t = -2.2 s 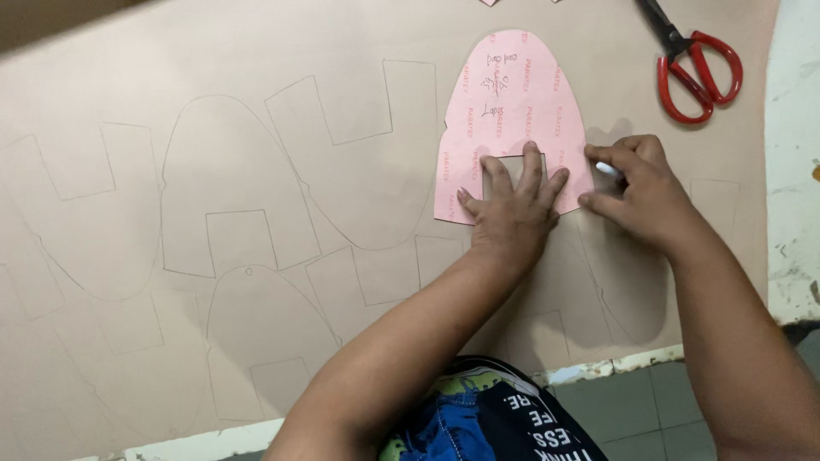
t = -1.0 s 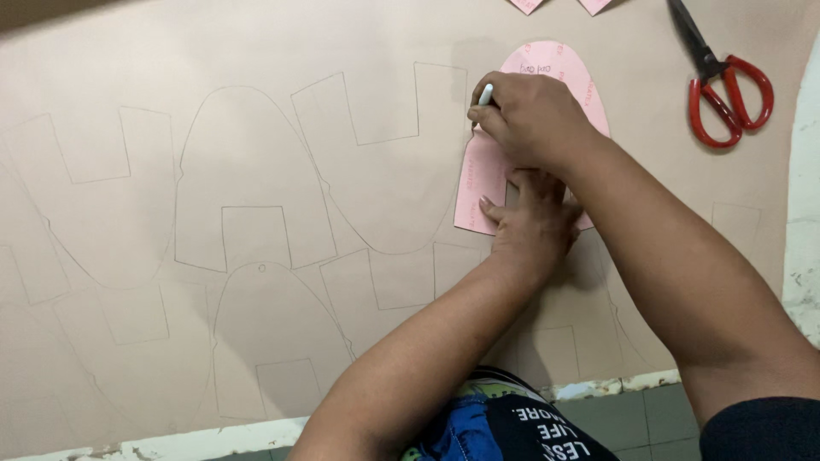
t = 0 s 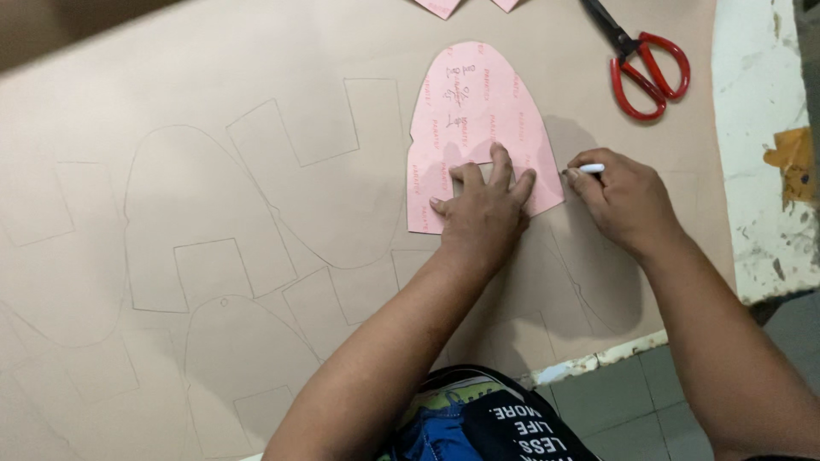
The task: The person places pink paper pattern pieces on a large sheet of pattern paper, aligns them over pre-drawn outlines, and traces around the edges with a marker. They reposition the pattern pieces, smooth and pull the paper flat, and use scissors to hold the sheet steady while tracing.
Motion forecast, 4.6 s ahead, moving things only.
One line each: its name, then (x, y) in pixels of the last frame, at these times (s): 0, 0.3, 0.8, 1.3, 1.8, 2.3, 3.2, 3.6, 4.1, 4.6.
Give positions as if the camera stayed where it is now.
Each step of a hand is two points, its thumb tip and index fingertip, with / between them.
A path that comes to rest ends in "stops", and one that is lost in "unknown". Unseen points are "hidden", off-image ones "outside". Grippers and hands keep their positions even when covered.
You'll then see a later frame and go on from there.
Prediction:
pink U-shaped paper pattern: (477, 125) (507, 123) (512, 125) (516, 125) (507, 125) (494, 132) (474, 136) (473, 144) (463, 188) (441, 316)
white pen: (587, 169) (622, 197) (591, 225) (589, 224) (557, 159) (494, 185) (451, 257) (475, 245) (547, 239) (517, 344)
left hand: (524, 224)/(529, 170) (546, 213)/(541, 167) (526, 208)/(546, 169) (493, 206)/(502, 155) (469, 200)/(481, 165) (446, 200)/(450, 202) (433, 219)/(436, 186) (432, 219)/(431, 202) (375, 453)/(372, 433) outside
right hand: (570, 174)/(576, 165) (607, 202)/(611, 193) (577, 228)/(583, 215) (574, 228)/(577, 215) (543, 161)/(553, 152) (478, 189)/(483, 179) (439, 259)/(439, 246) (462, 249)/(452, 242) (500, 268)/(557, 216) (480, 368)/(514, 307)

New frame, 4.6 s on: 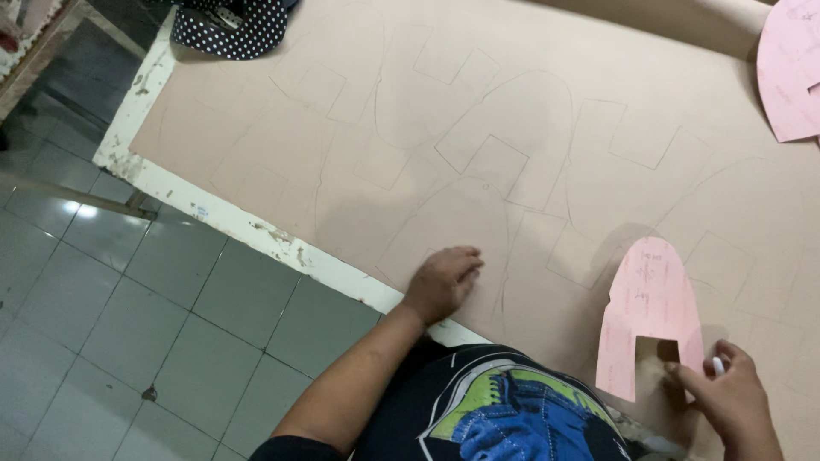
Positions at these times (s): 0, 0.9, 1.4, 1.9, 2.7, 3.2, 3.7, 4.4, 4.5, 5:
pink U-shaped paper pattern: (653, 305) (478, 327) (533, 303) (480, 227) (582, 284) (501, 311) (457, 271) (462, 182) (454, 146) (417, 142)
white pen: (717, 366) (454, 401) (498, 351) (472, 289) (540, 348) (555, 363) (535, 298) (570, 226) (553, 222) (472, 199)
left hand: (473, 275)/(476, 264) (397, 277)/(416, 248) (363, 239)/(383, 220) (274, 100)/(260, 76) (232, 37)/(231, 36) (333, 143)/(344, 142) (413, 235)/(428, 239) (235, 43)/(258, 51) (237, 36)/(260, 48) outside/(227, 26)
right hand: (669, 360)/(729, 342) (443, 385)/(449, 381) (481, 330)/(492, 334) (456, 276)/(471, 279) (525, 320)/(533, 320) (551, 337)/(557, 330) (520, 285)/(534, 270) (543, 205)/(554, 200) (514, 193)/(522, 195) (454, 183)/(477, 169)

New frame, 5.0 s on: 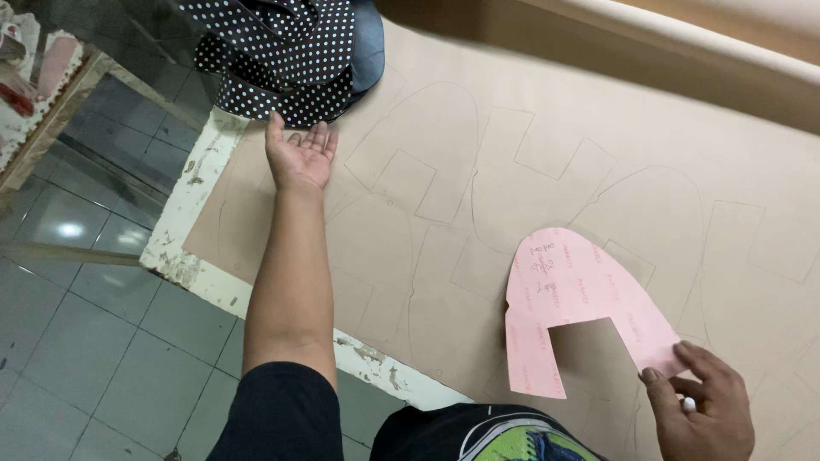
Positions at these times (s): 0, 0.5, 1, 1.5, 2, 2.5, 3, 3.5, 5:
pink U-shaped paper pattern: (569, 289) (558, 297) (555, 292) (545, 297) (519, 285) (512, 283) (488, 283) (544, 307) (611, 332)
white pen: (688, 405) (667, 395) (672, 387) (666, 403) (637, 393) (610, 396) (597, 390) (627, 407) (667, 439)
stack of polka-dot fabric pieces: (288, 54) (291, 44) (300, 31) (303, 33) (306, 33) (299, 34) (293, 51) stops
left hand: (267, 101)/(302, 127) (259, 66)/(269, 94) (257, 48)/(269, 80) (240, 33)/(285, 55) outside/(278, 12) (256, 3)/(276, 19) (355, 143)/(362, 146) (444, 282)/(439, 258) (432, 278)/(429, 266)
right hand: (651, 372)/(679, 351) (632, 377)/(651, 360) (635, 367)/(649, 345) (635, 382)/(623, 368) (602, 375)/(591, 363) (569, 380)/(568, 365) (561, 373)/(567, 361) (610, 394)/(622, 372) (667, 416)/(678, 410)

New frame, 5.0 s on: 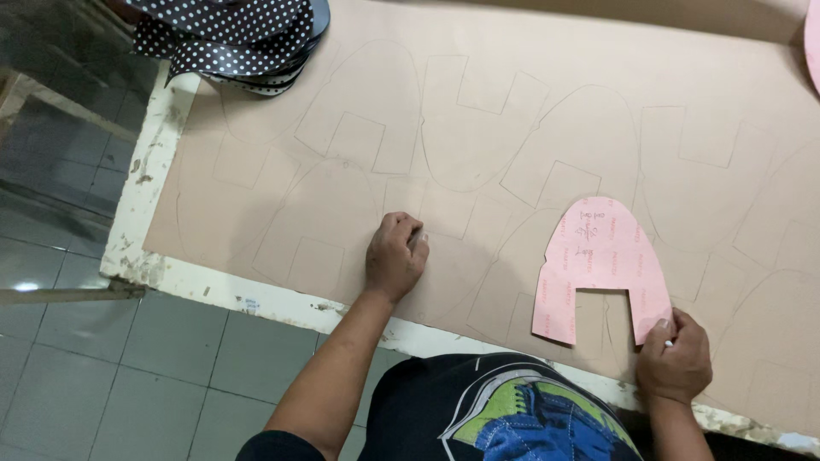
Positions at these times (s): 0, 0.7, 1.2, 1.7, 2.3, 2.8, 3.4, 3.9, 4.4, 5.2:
pink U-shaped paper pattern: (600, 259) (573, 270) (577, 334) (707, 399) (785, 379) outside outside outside outside outside
white pen: (668, 343) (640, 354) outside outside outside outside outside outside outside outside
left hand: (423, 237)/(418, 227) (470, 214)/(466, 175) (540, 246)/(545, 213) (696, 278)/(702, 241) (693, 281)/(694, 242) (689, 286)/(691, 249) (722, 287)/(717, 245) (737, 289)/(726, 246) stops
right hand: (664, 322)/(672, 315) (633, 338)/(643, 328) (622, 431)/(625, 421) outside outside outside outside outside outside outside

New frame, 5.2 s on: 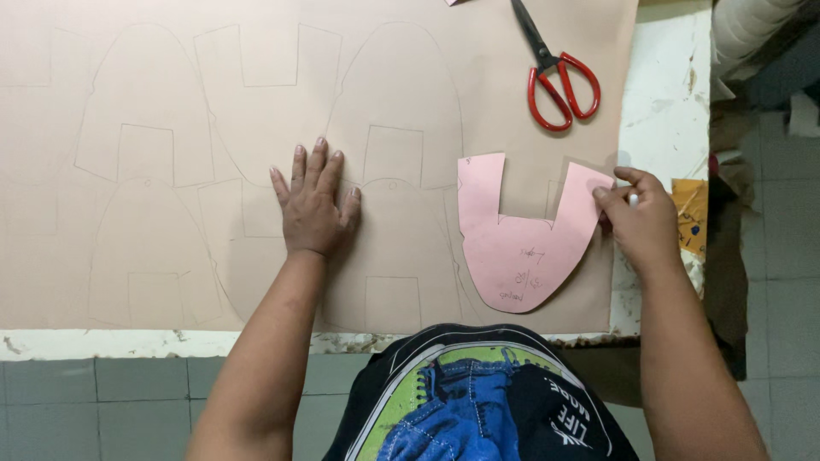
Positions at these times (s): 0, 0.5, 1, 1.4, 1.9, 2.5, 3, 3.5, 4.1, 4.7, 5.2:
pink U-shaped paper pattern: (521, 251) (508, 262) (629, 216) (546, 224) (539, 231) (599, 244) (547, 128) (540, 131) (538, 128) stops
white pen: (633, 199) (599, 255) (713, 256) (604, 221) (601, 191) (706, 211) (628, 78) (636, 89) stops
red-handled scissors: (551, 69) (551, 69) (551, 69) (551, 69) (551, 69) (510, 92) (427, 183) stops
left hand: (356, 190)/(337, 152) (362, 187)/(344, 148) (369, 189)/(352, 151) (361, 192)/(345, 153) (404, 178)/(398, 145) (528, 156)/(537, 86) (460, 181)/(447, 144) (490, 138)/(472, 77) (482, 140)/(469, 78) (484, 147)/(475, 77) (486, 143)/(466, 67)
right hand: (598, 192)/(614, 173) (560, 252)/(571, 231) (654, 233)/(664, 210) (557, 223)/(623, 188) (557, 192)/(614, 172) (655, 202)/(704, 196) (585, 78)/(641, 64) (599, 94)/(621, 87) (595, 94)/(610, 86) (588, 97)/(609, 85) (595, 92)/(614, 87)

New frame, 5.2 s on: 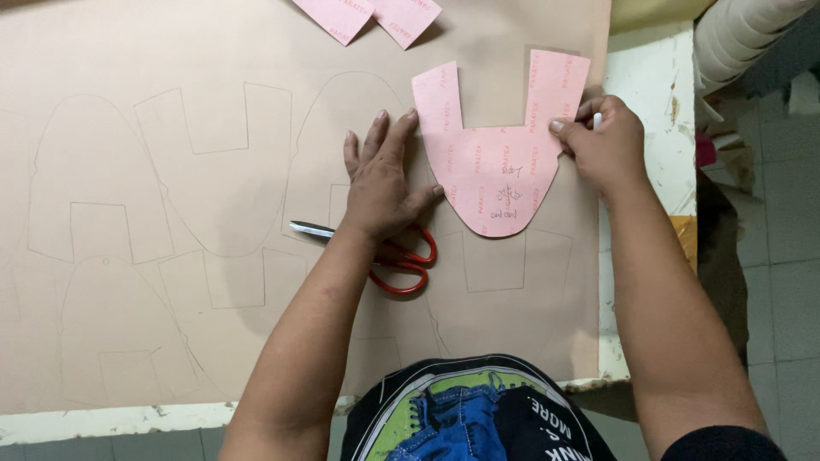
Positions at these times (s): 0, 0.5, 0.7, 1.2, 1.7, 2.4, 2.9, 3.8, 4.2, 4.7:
left hand: (440, 192)/(409, 115) (452, 210)/(425, 126) (457, 217)/(429, 125) (453, 212)/(423, 125) (452, 217)/(416, 118) (451, 217)/(426, 133) (451, 219)/(424, 132) (453, 220)/(434, 137) (452, 220)/(437, 144) (450, 219)/(435, 145)

